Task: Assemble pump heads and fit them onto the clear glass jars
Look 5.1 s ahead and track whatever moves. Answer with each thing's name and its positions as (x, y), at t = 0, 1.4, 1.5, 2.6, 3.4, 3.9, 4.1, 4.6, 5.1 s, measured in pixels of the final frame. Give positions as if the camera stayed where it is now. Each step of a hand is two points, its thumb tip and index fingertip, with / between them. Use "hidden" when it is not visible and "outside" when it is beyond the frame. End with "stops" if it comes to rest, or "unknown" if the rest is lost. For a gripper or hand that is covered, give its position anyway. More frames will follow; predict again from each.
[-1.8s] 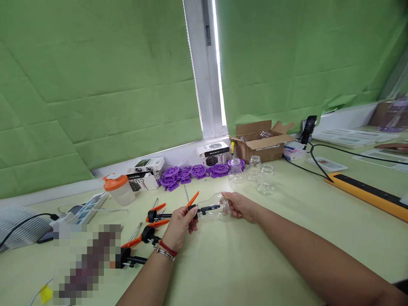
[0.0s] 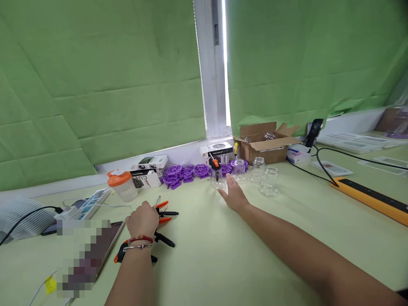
black pump head with orange lever: (157, 212) (174, 200) (176, 199) (195, 207) (194, 211) (193, 210) (191, 208) (193, 208) (195, 211)
clear glass jar: (270, 182) (217, 209) (214, 210) (215, 207) (217, 209) (216, 206) (216, 204) (216, 207) (220, 212)
right hand: (220, 189)/(225, 174) (223, 227)/(219, 199) (219, 231)/(216, 202) (222, 219)/(214, 199) (224, 217)/(215, 199) (229, 218)/(221, 187) (229, 218)/(221, 192) (228, 210)/(221, 196) (228, 191)/(226, 211)

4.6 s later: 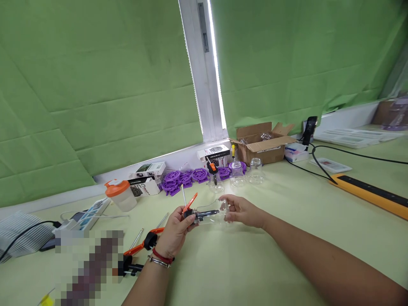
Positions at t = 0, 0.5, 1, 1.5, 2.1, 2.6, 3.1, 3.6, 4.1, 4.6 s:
left hand: (195, 215)/(193, 211) (200, 219)/(198, 217) (199, 219)/(197, 217) (201, 222)/(198, 219) (202, 223)/(199, 218) (198, 221)/(196, 217) (201, 224)/(199, 219) (201, 222)/(199, 218) (200, 222)/(199, 218) (202, 225)/(200, 219)
right hand: (226, 216)/(219, 201) (226, 196)/(225, 216) (232, 224)/(219, 196) (226, 206)/(222, 213) (228, 194)/(224, 219) (227, 221)/(217, 196) (223, 202)/(222, 212) (226, 198)/(221, 209) (225, 215)/(218, 198) (226, 197)/(227, 221)

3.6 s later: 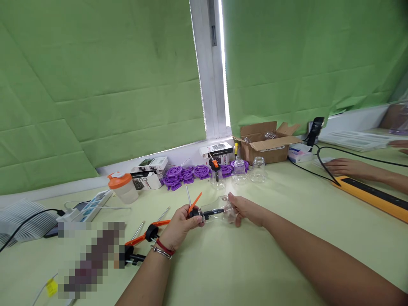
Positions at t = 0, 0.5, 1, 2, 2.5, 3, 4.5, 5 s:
right hand: (228, 194)/(222, 205) (227, 211)/(220, 194) (228, 193)/(228, 217) (225, 202)/(221, 205) (228, 193)/(229, 221) (229, 221)/(219, 194) (222, 203)/(220, 205) (224, 195)/(224, 212)

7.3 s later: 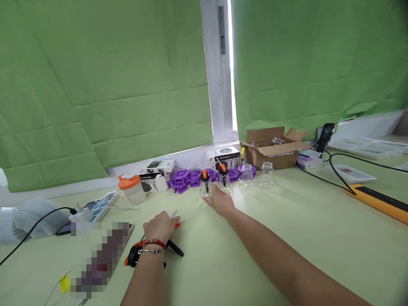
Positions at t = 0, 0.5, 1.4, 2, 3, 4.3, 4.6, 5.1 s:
black pump head with orange lever: (163, 237) (168, 234) (185, 227) (185, 212) (201, 222) (199, 224) (201, 223) (198, 221)
clear glass jar: (266, 175) (266, 175) (272, 174) (241, 197) (226, 221) (223, 219) (226, 223) (222, 220)
left hand: (177, 217)/(168, 224) (179, 221)/(174, 223) (195, 219)/(189, 224) (193, 205)/(187, 208) (203, 213)/(202, 216) (206, 218)/(199, 218) stops
right hand: (205, 197)/(213, 185) (220, 195)/(221, 188) (264, 182)/(281, 176) (244, 209)/(242, 185) (237, 237)/(223, 206) (234, 224)/(227, 200) (234, 205)/(238, 226) (234, 223)/(226, 203)

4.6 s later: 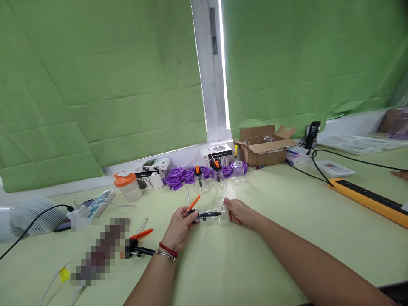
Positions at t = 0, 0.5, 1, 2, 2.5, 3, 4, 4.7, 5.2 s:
right hand: (223, 198)/(227, 218) (222, 215)/(217, 197) (223, 199)/(223, 213) (219, 206)/(220, 206) (219, 213)/(217, 202) (222, 221)/(214, 202) (224, 198)/(217, 211) (223, 198)/(226, 221) (220, 207)/(215, 201)

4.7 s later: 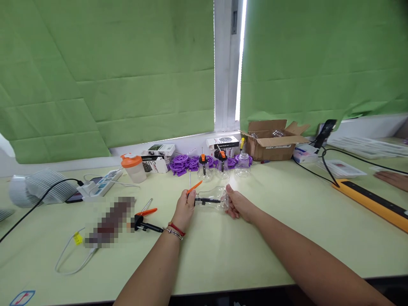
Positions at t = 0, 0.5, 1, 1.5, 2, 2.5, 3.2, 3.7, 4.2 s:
right hand: (226, 186)/(227, 208) (222, 195)/(218, 189) (225, 187)/(221, 194) (223, 193)/(218, 190) (223, 204)/(218, 186) (223, 194)/(218, 194) (222, 202)/(219, 181) (222, 195)/(220, 198) (225, 207)/(216, 191)

